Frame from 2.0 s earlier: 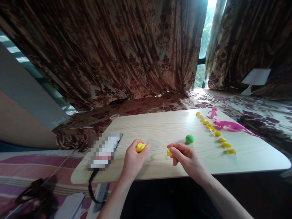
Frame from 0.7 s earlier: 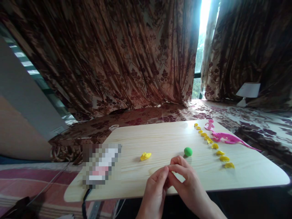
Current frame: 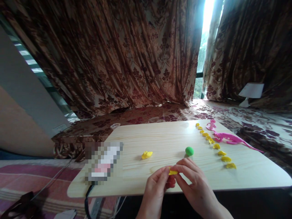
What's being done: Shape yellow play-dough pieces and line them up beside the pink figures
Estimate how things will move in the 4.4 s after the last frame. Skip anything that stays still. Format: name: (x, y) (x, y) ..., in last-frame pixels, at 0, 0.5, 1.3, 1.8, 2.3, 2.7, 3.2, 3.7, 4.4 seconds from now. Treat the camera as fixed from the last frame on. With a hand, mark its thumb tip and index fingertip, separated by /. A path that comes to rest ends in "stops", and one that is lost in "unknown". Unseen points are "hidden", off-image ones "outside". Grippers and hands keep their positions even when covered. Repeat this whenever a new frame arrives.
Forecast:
left hand: (170, 167)/(176, 170) (170, 172)/(174, 175) (172, 171)/(180, 184) (172, 168)/(184, 186) (173, 171)/(178, 172) (175, 177)/(176, 170) (154, 165)/(169, 153) (157, 164)/(170, 153) (150, 159)/(162, 148)
right hand: (175, 173)/(169, 172) (174, 178)/(168, 170) (174, 178)/(171, 184) (176, 175)/(171, 175) (173, 177)/(166, 174) (172, 171)/(164, 161) (147, 186)/(149, 153) (155, 173)/(155, 150) (139, 207)/(139, 169)

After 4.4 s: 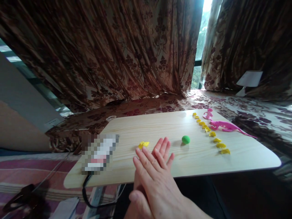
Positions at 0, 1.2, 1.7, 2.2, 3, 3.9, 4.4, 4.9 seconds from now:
small yellow play-dough piece: hidden hidden (167, 176) (190, 145) (181, 146) (169, 145) (169, 150) (168, 150)
green play-dough ball: (186, 139) (186, 139) (186, 139) (186, 139) (174, 148) (170, 151) (167, 155) (166, 155)
left hand: (144, 150)/(157, 137) (145, 150)/(156, 140) (164, 169)/(164, 154) (178, 147)/(177, 138) (176, 154)/(173, 141) (171, 155)/(169, 146) (168, 159)/(168, 151) (168, 159)/(168, 153)
right hand: (133, 195)/(132, 159) (146, 184)/(141, 159) (167, 154)/(160, 142) (192, 150)/(189, 144) (183, 150)/(181, 143) (177, 152)/(172, 148) (171, 152)/(166, 148) (170, 152)/(165, 149)

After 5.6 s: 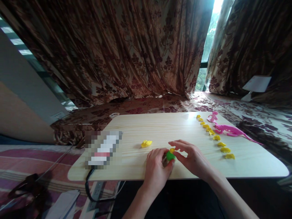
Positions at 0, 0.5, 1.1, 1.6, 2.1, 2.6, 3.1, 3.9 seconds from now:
large yellow play-dough piece: (146, 144) (146, 144) (146, 144) (146, 144) (146, 144) (146, 144) (146, 144) (154, 147)
small yellow play-dough piece: (172, 150) (172, 150) (184, 147) stops
green play-dough ball: (170, 156) (171, 155) (171, 154) (166, 145) (167, 143) (168, 142) stops
left hand: (171, 160)/(172, 152) (170, 160)/(172, 152) (174, 160)/(175, 148) (163, 143)/(164, 138) (171, 152)/(175, 143) (159, 148)/(176, 140) (168, 145)/(171, 136) (155, 147)/(156, 143)
right hand: (176, 152)/(168, 145) (175, 152)/(167, 148) (186, 148)/(182, 144) (187, 149)/(184, 139) (148, 181)/(147, 148) (155, 157)/(153, 137) (188, 140)/(182, 136) (186, 146)/(182, 136)

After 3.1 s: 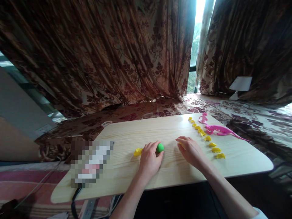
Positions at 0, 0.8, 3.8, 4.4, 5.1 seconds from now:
large yellow play-dough piece: (138, 152) (147, 155) hidden hidden hidden
left hand: (162, 151)/(163, 142) (148, 155)/(149, 150) (131, 153)/(141, 138) (128, 163)/(139, 145) (143, 160)/(153, 146)
right hand: (181, 144)/(175, 140) (178, 151)/(174, 141) (128, 198)/(127, 165) (132, 179)/(133, 146) (142, 171)/(140, 147)

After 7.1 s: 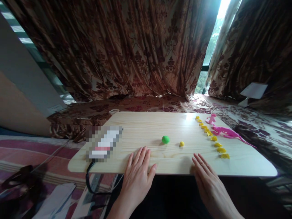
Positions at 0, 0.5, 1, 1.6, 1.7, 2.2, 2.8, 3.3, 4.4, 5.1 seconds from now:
large yellow play-dough piece: hidden hidden (191, 171) (178, 169) (175, 168) (162, 166) (165, 157) hidden (167, 145) (175, 150)
left hand: (154, 166)/(152, 150) (155, 166)/(152, 150) (161, 149)/(171, 143) (165, 142)/(172, 133) (166, 143)/(175, 135) (156, 143)/(167, 133) (149, 147)/(156, 133) (147, 142)/(158, 127) (150, 141)/(165, 129) (153, 140)/(165, 129)
right hand: (195, 171)/(191, 157) (197, 170)/(194, 155) (191, 182)/(186, 161) (158, 167)/(153, 143) (162, 158)/(159, 136) (158, 171)/(154, 147) (156, 153)/(161, 126) (150, 166)/(155, 137) (161, 146)/(168, 123) (158, 153)/(167, 126)

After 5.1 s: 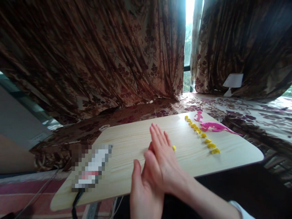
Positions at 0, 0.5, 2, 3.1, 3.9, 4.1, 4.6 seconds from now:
large yellow play-dough piece: (158, 162) (165, 164) (154, 140) (155, 141) (152, 142) (152, 143) (154, 141)
left hand: (133, 157)/(147, 141) (167, 165)/(166, 153) (154, 150)/(156, 145) (154, 152)/(151, 142) (152, 151)/(154, 145) (152, 151)/(153, 145) (154, 151)/(154, 147)
right hand: (140, 170)/(145, 140) (162, 139)/(154, 135) (155, 143)/(151, 141) (156, 147)/(155, 145) (152, 145)/(152, 144) stops

